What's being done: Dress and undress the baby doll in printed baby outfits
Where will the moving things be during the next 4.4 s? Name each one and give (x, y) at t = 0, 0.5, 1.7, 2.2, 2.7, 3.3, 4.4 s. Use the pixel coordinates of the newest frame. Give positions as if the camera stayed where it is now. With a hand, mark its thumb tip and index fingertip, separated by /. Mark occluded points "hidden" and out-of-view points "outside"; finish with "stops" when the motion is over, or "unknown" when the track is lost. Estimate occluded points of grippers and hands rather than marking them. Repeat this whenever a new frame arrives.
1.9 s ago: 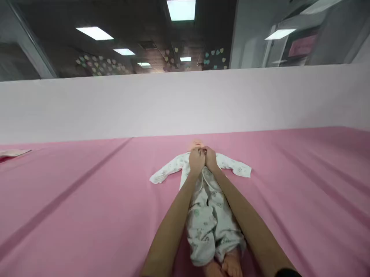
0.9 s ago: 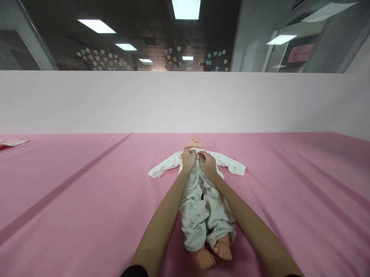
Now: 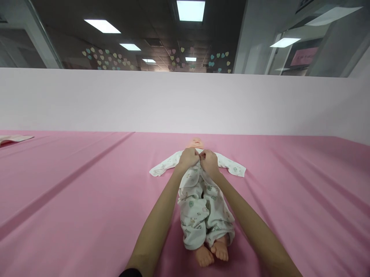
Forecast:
white printed baby shirt: (199, 168) (200, 169) (200, 170) (201, 169) (217, 163) (175, 169) (175, 169)
white printed baby pants: (205, 215) (205, 215) (205, 215) (205, 215) (205, 215) (208, 214) (206, 226)
left hand: (195, 158)/(198, 163) (200, 163)/(200, 165) (197, 165)/(200, 168) (204, 159)/(200, 165) (180, 159)/(176, 154) (200, 179)/(194, 176) (202, 267)/(198, 205)
right hand: (203, 157)/(199, 157) (206, 164)/(202, 166) (201, 169)/(205, 172) (207, 162)/(211, 165) unknown

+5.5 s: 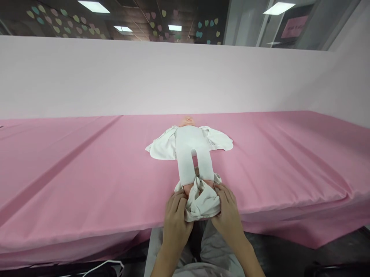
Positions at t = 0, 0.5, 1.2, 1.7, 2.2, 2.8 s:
white printed baby pants: (201, 200) (206, 220) outside outside outside outside
left hand: (192, 207)/(191, 200) (200, 225)/(196, 229) outside/(221, 259) outside outside/(212, 256) outside/(238, 268)
right hand: (212, 202)/(212, 190) (216, 230)/(213, 230) (262, 272)/(255, 245) outside outside outside

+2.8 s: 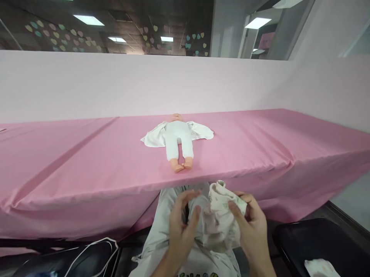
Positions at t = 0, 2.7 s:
left hand: (202, 207)/(198, 192) (147, 222)/(147, 225)
right hand: (229, 201)/(234, 206) (220, 205)/(216, 207)

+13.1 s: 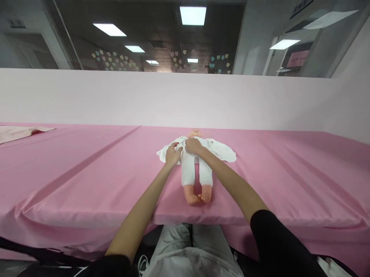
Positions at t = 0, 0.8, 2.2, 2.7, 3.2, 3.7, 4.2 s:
baby doll with white cloth body: hidden (194, 157) (198, 153) (197, 155) (190, 151) (189, 150) (187, 149)
white printed baby shirt: (177, 149) (173, 149) (215, 151) (216, 153) (211, 157) stops
left hand: (181, 148)/(179, 143) (170, 149)/(170, 143) (185, 149)/(187, 149) (195, 156)/(192, 153) (185, 153)/(182, 151) (185, 152)/(181, 150) (181, 150)/(179, 148)

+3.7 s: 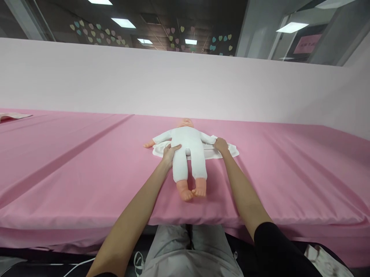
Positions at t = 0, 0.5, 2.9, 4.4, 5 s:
baby doll with white cloth body: (187, 143) (186, 142) (147, 133) (155, 133) (155, 133)
white printed baby shirt: (211, 151) (211, 150) hidden (199, 148) (199, 148)
right hand: (215, 145)/(215, 142) (221, 144)/(218, 143) (149, 130)/(158, 124) unknown

